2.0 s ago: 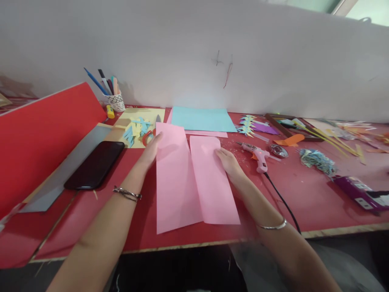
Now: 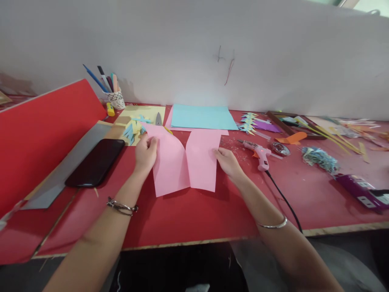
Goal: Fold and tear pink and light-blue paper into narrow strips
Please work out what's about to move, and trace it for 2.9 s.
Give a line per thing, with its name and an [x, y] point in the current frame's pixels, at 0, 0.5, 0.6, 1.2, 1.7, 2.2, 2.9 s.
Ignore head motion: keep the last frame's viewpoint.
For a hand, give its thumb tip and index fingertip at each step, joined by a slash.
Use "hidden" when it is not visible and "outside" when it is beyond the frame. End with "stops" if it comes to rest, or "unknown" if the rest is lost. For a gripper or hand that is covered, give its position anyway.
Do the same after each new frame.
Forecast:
pink paper half-sheet: [202, 159] [202, 158] [202, 158] [207, 148] [208, 148] stops
pink paper half-sheet: [168, 161] [163, 159] [163, 158] [171, 148] [169, 149] [166, 148] [164, 147]
right hand: [212, 150]/[214, 158] [214, 148]/[217, 156] [212, 148]/[212, 153] [215, 146]/[214, 154] [217, 145]/[220, 154] [219, 144]/[221, 152] [221, 143]/[221, 151]

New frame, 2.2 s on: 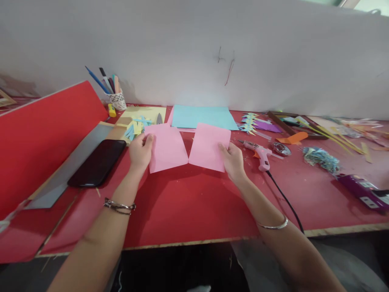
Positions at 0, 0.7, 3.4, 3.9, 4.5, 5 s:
pink paper half-sheet: [209, 148] [210, 146] [190, 167] [191, 167] [155, 146] [187, 190]
pink paper half-sheet: [167, 148] [165, 147] hidden [93, 165] [87, 167] [87, 167]
right hand: [220, 144]/[221, 153] [222, 143]/[222, 151] [198, 170]/[191, 165] [200, 168]/[193, 164] [216, 169]/[209, 173] [211, 201]/[203, 203]

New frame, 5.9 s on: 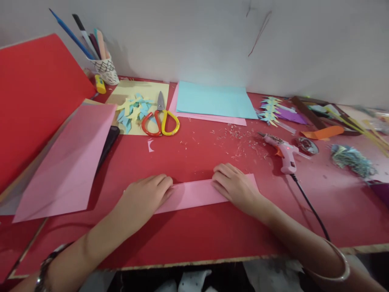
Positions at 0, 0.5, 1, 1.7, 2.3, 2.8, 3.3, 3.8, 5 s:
pink paper half-sheet: [193, 195] [192, 195] [189, 196] [188, 195] [185, 195] [199, 191] [195, 189] [193, 193] [192, 194]
left hand: [167, 186]/[162, 195] [164, 186]/[160, 194] [159, 185]/[157, 193] [154, 186]/[149, 195] [139, 187]/[137, 194] [187, 207]/[196, 185] [193, 247]/[207, 203] [163, 252]/[180, 207] [110, 246]/[131, 218]
right hand: [211, 181]/[214, 185] [212, 179]/[215, 185] [212, 178]/[215, 185] [214, 175]/[217, 183] [214, 176]/[217, 183] [212, 177]/[215, 182] [212, 176]/[214, 181] [211, 178]/[210, 175] [257, 218]/[246, 194]

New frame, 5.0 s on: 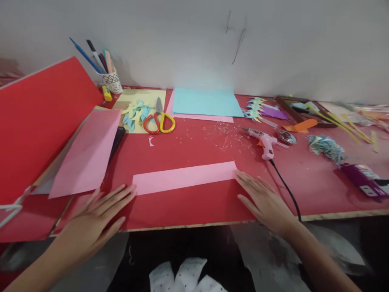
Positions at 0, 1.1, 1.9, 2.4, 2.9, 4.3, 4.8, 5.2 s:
pink paper half-sheet: [185, 177] [179, 176] [165, 179] [181, 183] [186, 195] [190, 201] [178, 188] [186, 190]
left hand: [122, 216]/[138, 192] [179, 163]/[169, 172] [144, 172]/[139, 181] [168, 174]/[167, 175] [166, 177]/[161, 187] [188, 189]/[173, 203] [167, 181]/[156, 192] [182, 179]/[177, 184]
right hand: [239, 194]/[231, 177] [188, 163]/[186, 168] [241, 159]/[243, 166] [189, 172]/[190, 175] [201, 178]/[209, 188] [222, 186]/[219, 195] [239, 166]/[232, 165] [190, 178]/[197, 187]

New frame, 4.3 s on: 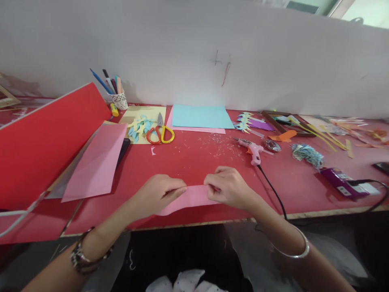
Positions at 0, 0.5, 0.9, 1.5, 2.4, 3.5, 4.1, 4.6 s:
pink paper half-sheet: [188, 198] [178, 188] [185, 189] [200, 181] [188, 192] [189, 192] [189, 193] [189, 188]
left hand: [187, 187]/[174, 201] [169, 180]/[159, 192] [182, 179]/[177, 185] [140, 173]/[137, 183] [180, 197]/[179, 187] [180, 199]/[179, 189] [182, 203]/[182, 187] [175, 181]/[173, 186]
right hand: [214, 185]/[212, 193] [228, 169]/[223, 169] [188, 179]/[194, 188] [217, 174]/[226, 182] [197, 203]/[195, 187] [197, 206]/[195, 189] [199, 207]/[196, 192] [206, 179]/[199, 178]

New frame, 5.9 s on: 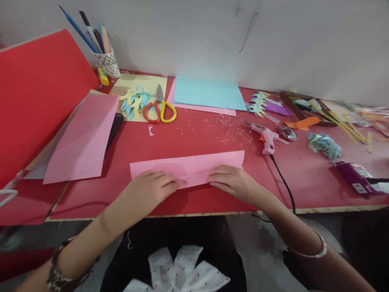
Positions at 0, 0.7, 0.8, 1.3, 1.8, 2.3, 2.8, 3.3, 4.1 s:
left hand: [171, 185]/[180, 186] [175, 179]/[172, 184] [175, 178]/[170, 184] [171, 176]/[163, 184] [155, 180]/[147, 188] [144, 182]/[141, 185] [201, 210]/[204, 179] [199, 213]/[202, 181] [198, 213]/[201, 181]
right hand: [210, 182]/[206, 185] [202, 174]/[207, 177] [202, 173]/[207, 177] [203, 172]/[208, 179] [204, 171]/[209, 178] [203, 170]/[208, 177] [204, 172]/[210, 177] [221, 169]/[230, 176] [221, 168]/[228, 177]

